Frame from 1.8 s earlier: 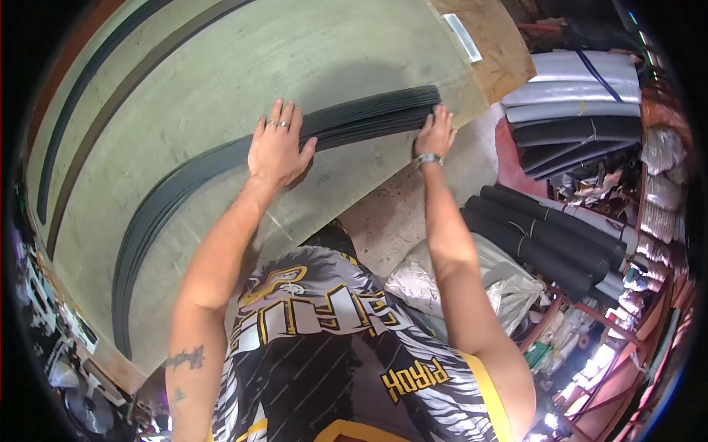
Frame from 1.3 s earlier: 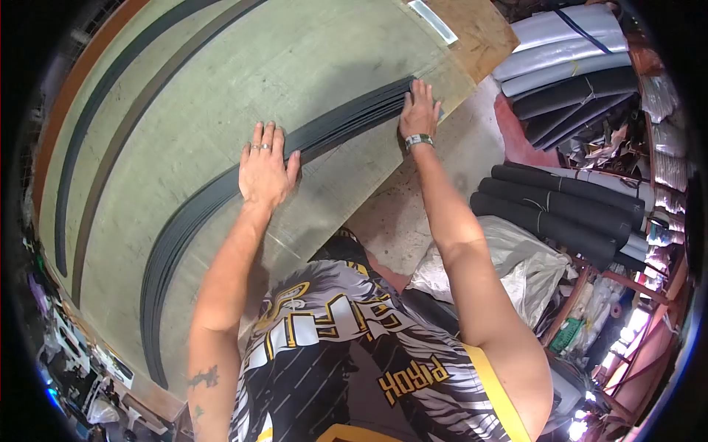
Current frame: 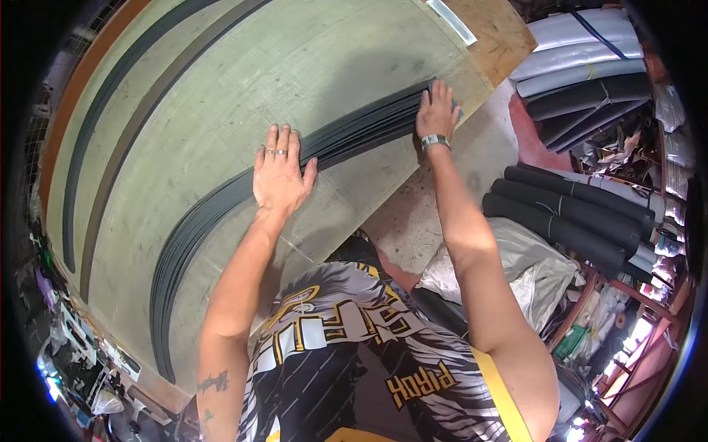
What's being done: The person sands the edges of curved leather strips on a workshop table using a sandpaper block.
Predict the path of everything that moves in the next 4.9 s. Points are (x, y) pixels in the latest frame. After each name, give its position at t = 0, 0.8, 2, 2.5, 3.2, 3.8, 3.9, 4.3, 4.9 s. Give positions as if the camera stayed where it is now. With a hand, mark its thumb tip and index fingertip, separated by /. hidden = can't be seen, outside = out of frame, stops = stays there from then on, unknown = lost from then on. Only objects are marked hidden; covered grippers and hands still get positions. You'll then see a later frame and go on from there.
bundle of dark gray leather strips: (236, 191) (217, 203) (225, 196) (230, 195) (234, 195) (239, 192) (242, 191) (262, 178) (310, 157)
red and gray sandpaper block: (440, 97) (414, 100) (350, 129) (349, 138) (442, 95) (385, 108) (358, 134) (481, 94) (462, 158)
left hand: (307, 158)/(290, 130) (309, 161)/(288, 134) (312, 159)/(289, 130) (312, 159)/(291, 129) (312, 155)/(291, 128) (311, 151)/(290, 131) (310, 152)/(291, 134) (339, 159)/(306, 128) (432, 171)/(426, 140)
right hand: (417, 99)/(427, 82) (390, 113)/(402, 94) (352, 135)/(356, 111) (349, 137)/(352, 113) (414, 94)/(427, 78) (369, 123)/(373, 97) (357, 140)/(356, 115) (479, 95)/(477, 81) (468, 150)/(451, 162)

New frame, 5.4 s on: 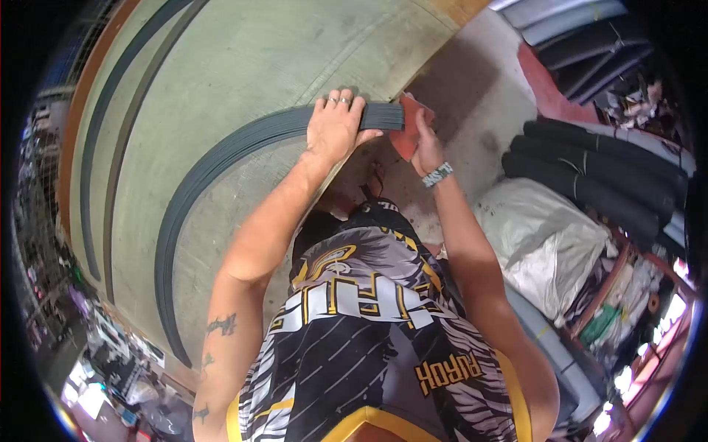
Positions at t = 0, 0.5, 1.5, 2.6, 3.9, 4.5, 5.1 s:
bundle of dark gray leather strips: (227, 150) (228, 156) (219, 165) (218, 163) (219, 163) (232, 151) (220, 161)
red and gray sandpaper block: (408, 126) (418, 130) (429, 131) (422, 117) (421, 120) (420, 138) (428, 116)
right hand: (423, 105)/(402, 95) (418, 116)/(411, 97) (416, 146)/(412, 127) (412, 139)/(407, 119) (412, 138)/(410, 115) (410, 141)/(407, 123) (416, 131)/(411, 113)

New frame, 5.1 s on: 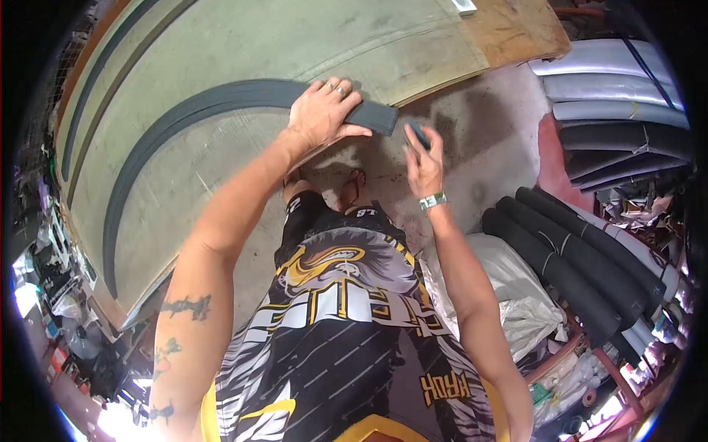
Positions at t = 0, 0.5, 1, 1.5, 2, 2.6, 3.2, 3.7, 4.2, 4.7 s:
bundle of dark gray leather strips: (202, 104) (200, 106) (197, 107) (197, 106) (205, 105) (203, 105) (194, 109) (204, 104) (221, 99) (217, 102)
red and gray sandpaper block: (418, 135) (407, 132) (416, 128) (413, 148) (408, 129) (412, 129) (421, 148) (403, 135) (408, 148) (390, 151)
right hand: (401, 146)/(402, 126) (397, 147)/(395, 127) (403, 150)/(399, 125) (406, 159)/(400, 139) (395, 147)/(394, 126) (399, 150)/(397, 127) (408, 155)/(402, 131) (394, 150)/(396, 128) (400, 151)/(403, 133) (387, 151)/(393, 132)

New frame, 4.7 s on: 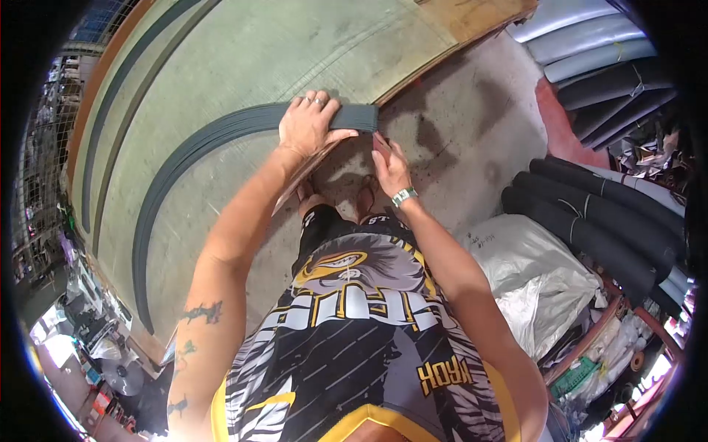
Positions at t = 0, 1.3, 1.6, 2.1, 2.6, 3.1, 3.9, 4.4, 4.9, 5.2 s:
bundle of dark gray leather strips: (210, 136) (208, 137) (218, 132) (217, 132) (212, 133) (208, 136) (212, 135) (223, 128) (232, 126) (229, 127)
red and gray sandpaper block: (381, 147) (406, 155) (400, 149) (395, 147) (402, 139) (411, 153) (381, 139) (396, 146) (386, 153) (383, 126)
left hand: (355, 136)/(334, 104) (353, 142)/(347, 109) stops
right hand: (377, 148)/(380, 129) (411, 137)/(398, 141) (396, 131)/(384, 134) (383, 160)/(386, 141) (394, 174)/(390, 147) (403, 167)/(396, 144) (377, 154)/(374, 132) (376, 157)/(384, 141) (380, 156)/(383, 142) (375, 140)/(374, 117)

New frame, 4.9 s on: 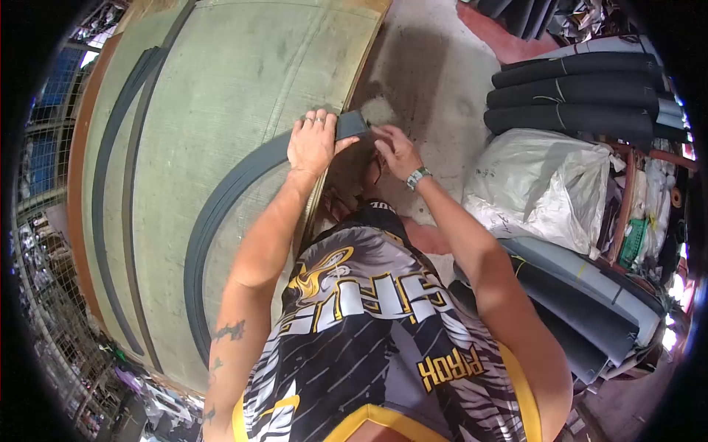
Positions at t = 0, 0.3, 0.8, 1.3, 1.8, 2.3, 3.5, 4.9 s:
bundle of dark gray leather strips: (237, 181) (234, 183) (224, 192) (224, 195) (233, 184) (228, 191) (226, 190) (222, 198)
red and gray sandpaper block: (381, 134) (369, 111) (395, 125) (383, 117) (392, 144) (364, 129) (389, 126) (389, 141)
left hand: (356, 137)/(330, 118) (356, 140)/(330, 120) (354, 139)/(330, 117) (356, 157)/(337, 129) (357, 154)/(337, 127) stops
right hand: (377, 139)/(372, 127) (369, 127)/(357, 108) (397, 141)/(381, 128) (384, 145)/(375, 128) (387, 154)/(379, 140) (374, 148)/(365, 131) (378, 137)/(375, 127) (382, 156)/(375, 139)

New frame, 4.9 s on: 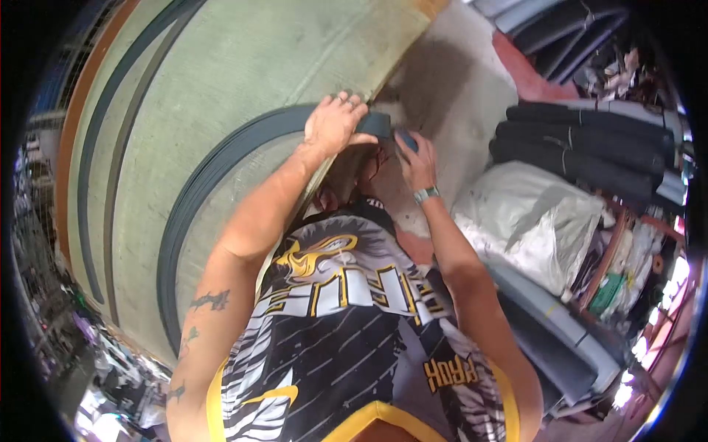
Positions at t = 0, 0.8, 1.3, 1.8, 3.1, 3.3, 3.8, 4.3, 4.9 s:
bundle of dark gray leather strips: (227, 154) (212, 168) (206, 173) (209, 172) (212, 169) (208, 172) (220, 159) (233, 150) (236, 147)
red and gray sandpaper block: (406, 140) (409, 130) (414, 138) (393, 128) (389, 117) (416, 135) (398, 135) (412, 134) (415, 131)
right hand: (396, 153)/(393, 135) (401, 149)/(395, 130) (410, 151)/(405, 135) (391, 140)/(390, 121) (391, 131)/(389, 114) (407, 135)/(412, 120) (396, 151)/(393, 131) (399, 150)/(397, 130) (401, 142)/(397, 120)

